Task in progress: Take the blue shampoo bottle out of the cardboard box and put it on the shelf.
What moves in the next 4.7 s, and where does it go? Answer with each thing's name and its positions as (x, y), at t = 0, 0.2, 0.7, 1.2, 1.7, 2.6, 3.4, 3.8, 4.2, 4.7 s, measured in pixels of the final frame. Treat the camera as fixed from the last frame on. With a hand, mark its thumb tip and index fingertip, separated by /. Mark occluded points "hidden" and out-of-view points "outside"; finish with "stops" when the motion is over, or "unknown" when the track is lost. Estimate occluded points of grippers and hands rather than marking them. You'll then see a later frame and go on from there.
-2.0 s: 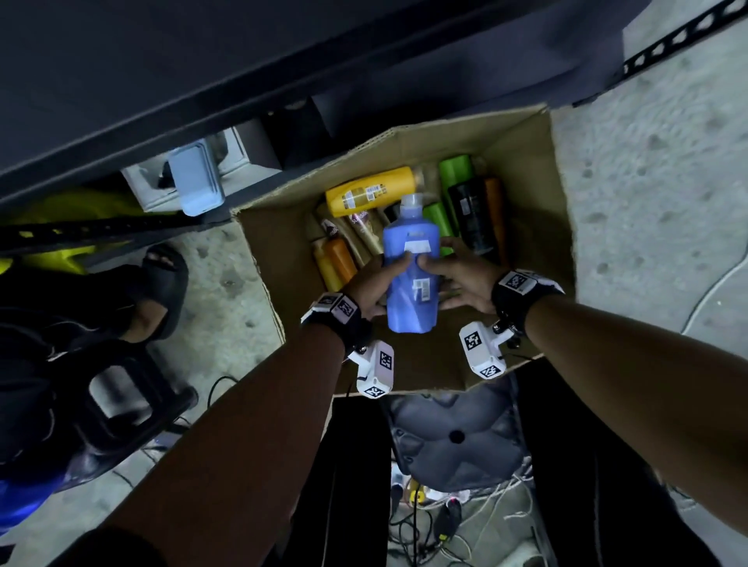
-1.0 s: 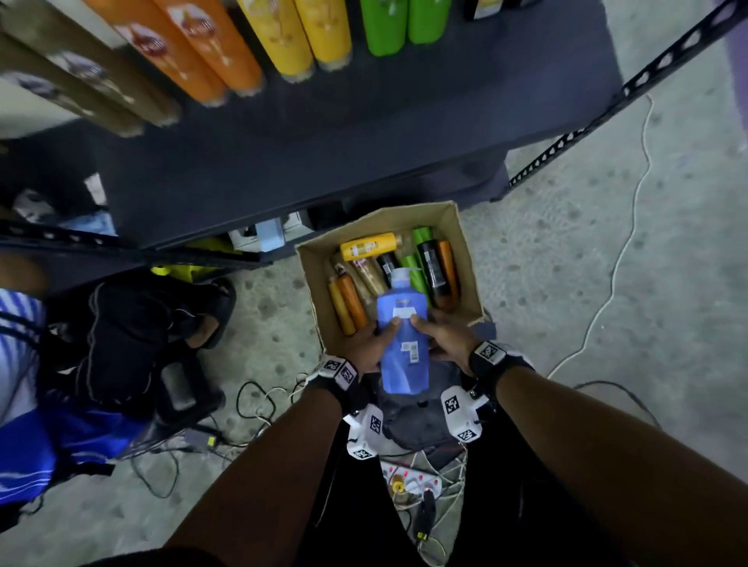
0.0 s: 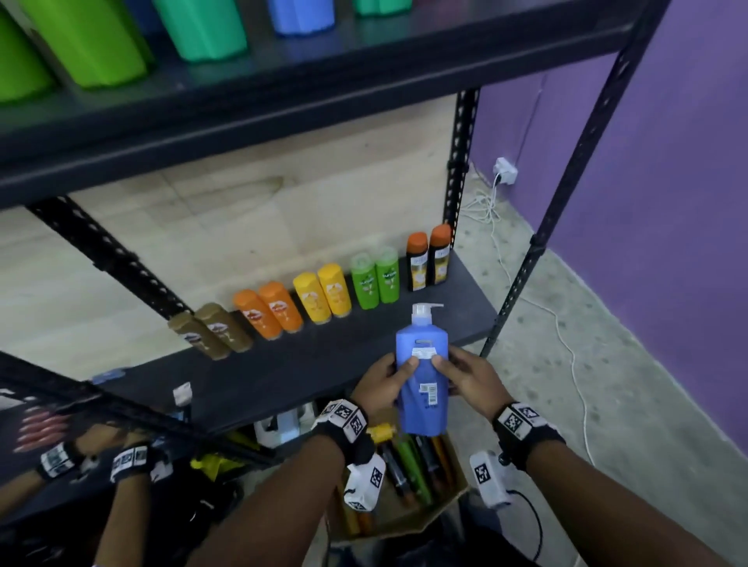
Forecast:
blue pump shampoo bottle: (422, 376) (429, 340) (469, 240) (538, 27) outside outside outside outside stops
left hand: (417, 359)/(420, 361) (424, 322)/(429, 323) (466, 222)/(461, 212) outside outside outside outside (473, 24)/(460, 52) (371, 248)/(364, 250) (337, 373)/(325, 386)
right hand: (432, 357)/(428, 348) (443, 323)/(441, 315) (500, 224)/(497, 206) outside outside outside outside (487, 89)/(483, 98) (433, 242)/(434, 246) (391, 373)/(409, 383)

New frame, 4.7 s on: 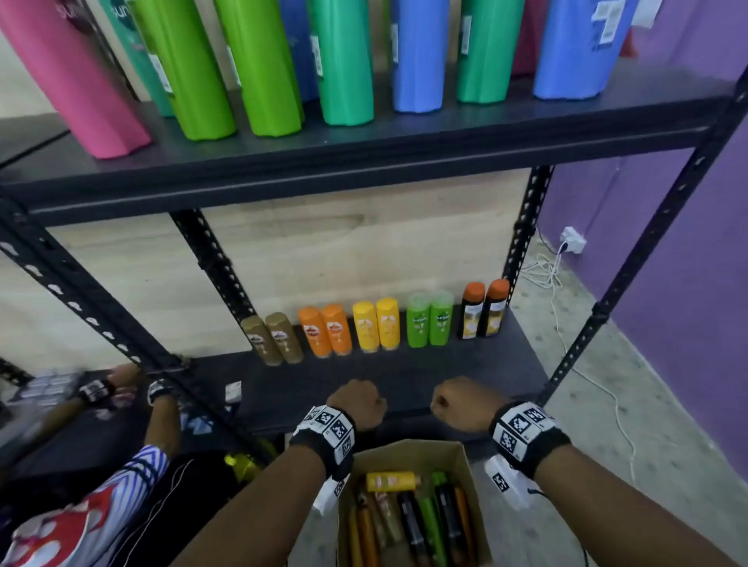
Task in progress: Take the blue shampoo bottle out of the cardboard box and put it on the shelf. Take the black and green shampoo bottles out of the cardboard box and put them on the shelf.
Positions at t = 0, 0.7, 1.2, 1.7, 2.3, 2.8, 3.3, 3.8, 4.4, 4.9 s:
black shampoo bottle with orange cap: (413, 525) (413, 525) (413, 525) (413, 525) (413, 525) (401, 515) (403, 515) (388, 485) (367, 449) (332, 426)
green shampoo bottle: (432, 528) (432, 528) (432, 528) (432, 528) (432, 528) (432, 527) (433, 526) (423, 497) (399, 451) (367, 425)
left hand: (383, 397)/(369, 407) (388, 513)/(375, 534) (387, 517)/(377, 525) (410, 532)/(406, 544) (420, 540)/(413, 548) (403, 522)/(396, 521) (399, 508)/(393, 503) (391, 477)/(380, 480) (372, 445)/(359, 443) (337, 424)/(321, 419)
right hand: (435, 406)/(451, 420) (457, 485)/(477, 496) (419, 510)/(426, 520) (425, 529)/(433, 535) (427, 536)/(436, 525) unknown

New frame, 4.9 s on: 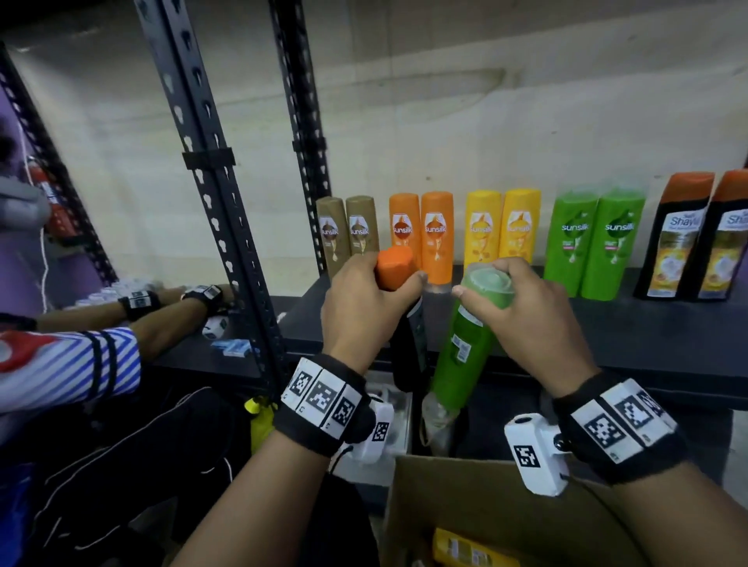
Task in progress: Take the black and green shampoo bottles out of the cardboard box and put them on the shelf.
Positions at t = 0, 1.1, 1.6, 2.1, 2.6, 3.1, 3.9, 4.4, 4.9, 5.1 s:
black shampoo bottle with orange cap: (407, 327) (360, 291) (358, 280) (330, 274) (316, 271) (316, 265) (314, 266) (312, 272) stops
green shampoo bottle: (469, 339) (427, 284) (421, 283) (421, 282) (381, 274) (361, 261) stops
left hand: (422, 271)/(395, 273) (372, 242)/(349, 244) (382, 316)/(362, 314) (355, 311)/(333, 302) (339, 304)/(316, 296) (336, 298)/(311, 293) (332, 307)/(307, 299) (330, 316)/(310, 315) (407, 367)/(399, 382) (454, 418)/(435, 436)
right hand: (457, 289)/(483, 271) (409, 235)/(434, 217) (411, 323)/(426, 299) (415, 330)/(430, 293) (378, 311)/(394, 286) (361, 297)/(378, 277) (355, 293)/(375, 285) (354, 311)/(365, 288) (436, 370)/(436, 380) (493, 429)/(497, 445)

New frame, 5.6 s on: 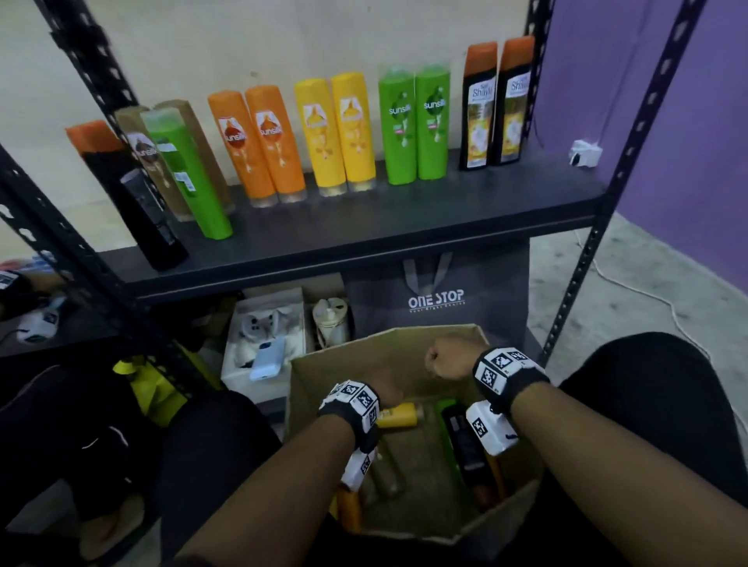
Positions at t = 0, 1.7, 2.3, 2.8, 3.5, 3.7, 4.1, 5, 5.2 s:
black shampoo bottle with orange cap: (470, 454) (438, 412) (410, 428) (408, 430) (404, 415) (404, 411) (396, 404) (379, 394) (359, 387)
green shampoo bottle: (446, 427) (446, 427) (458, 447) (452, 454) (451, 432) (447, 432) (455, 433) (427, 422) (413, 410)
left hand: (397, 387)/(389, 383) (448, 445)/(437, 449) (416, 450)/(403, 457) (415, 450)/(403, 462) (415, 426)/(404, 430) (417, 425)/(407, 429) (417, 423)/(402, 417) (399, 418)/(390, 419) (377, 406)/(372, 410)
right hand: (431, 362)/(438, 376) (465, 436)/(466, 438) (451, 449)/(456, 454) (435, 461)/(452, 457) (439, 421)/(455, 405) (431, 420)/(448, 403) (433, 423)/(444, 411) (411, 426)/(412, 412) (399, 416)/(404, 404)

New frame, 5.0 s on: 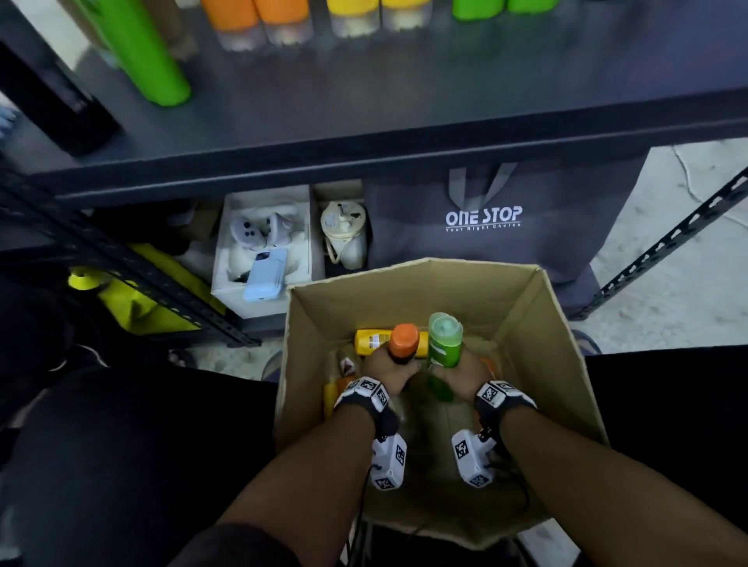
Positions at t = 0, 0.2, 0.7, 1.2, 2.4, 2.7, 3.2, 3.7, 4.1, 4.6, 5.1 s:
black shampoo bottle with orange cap: (402, 353) (379, 347) (336, 296) (273, 226) outside outside outside outside outside outside (174, 1)
green shampoo bottle: (444, 352) (430, 343) (396, 291) (364, 220) outside outside outside outside outside outside outside
left hand: (418, 362)/(407, 358) (394, 349)/(387, 351) (357, 290)/(343, 288) (301, 207)/(279, 226) outside outside (209, 44)/(196, 40) (206, 28)/(198, 33) (216, 38)/(202, 40) (222, 67)/(186, 45) (205, 97)/(155, 48)
right hand: (431, 372)/(433, 354) (419, 361)/(425, 346) (377, 310)/(394, 277) (342, 242)/(368, 213) outside (237, 18)/outside (271, 91)/(284, 40) (255, 52)/(280, 17) (253, 48)/(289, 33) (261, 59)/(287, 26) (266, 74)/(275, 25)

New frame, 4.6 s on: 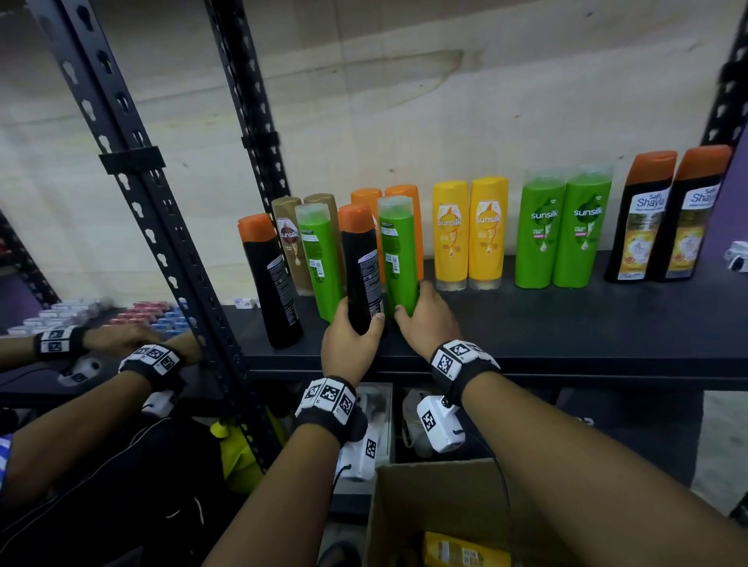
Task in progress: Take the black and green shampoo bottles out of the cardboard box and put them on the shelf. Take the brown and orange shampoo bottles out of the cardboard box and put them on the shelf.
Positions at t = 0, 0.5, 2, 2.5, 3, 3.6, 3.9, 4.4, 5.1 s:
left hand: (379, 313)/(360, 299) (371, 330)/(351, 304) outside outside outside outside outside outside outside
right hand: (399, 308)/(416, 291) (408, 322)/(414, 296) outside outside outside outside outside outside outside

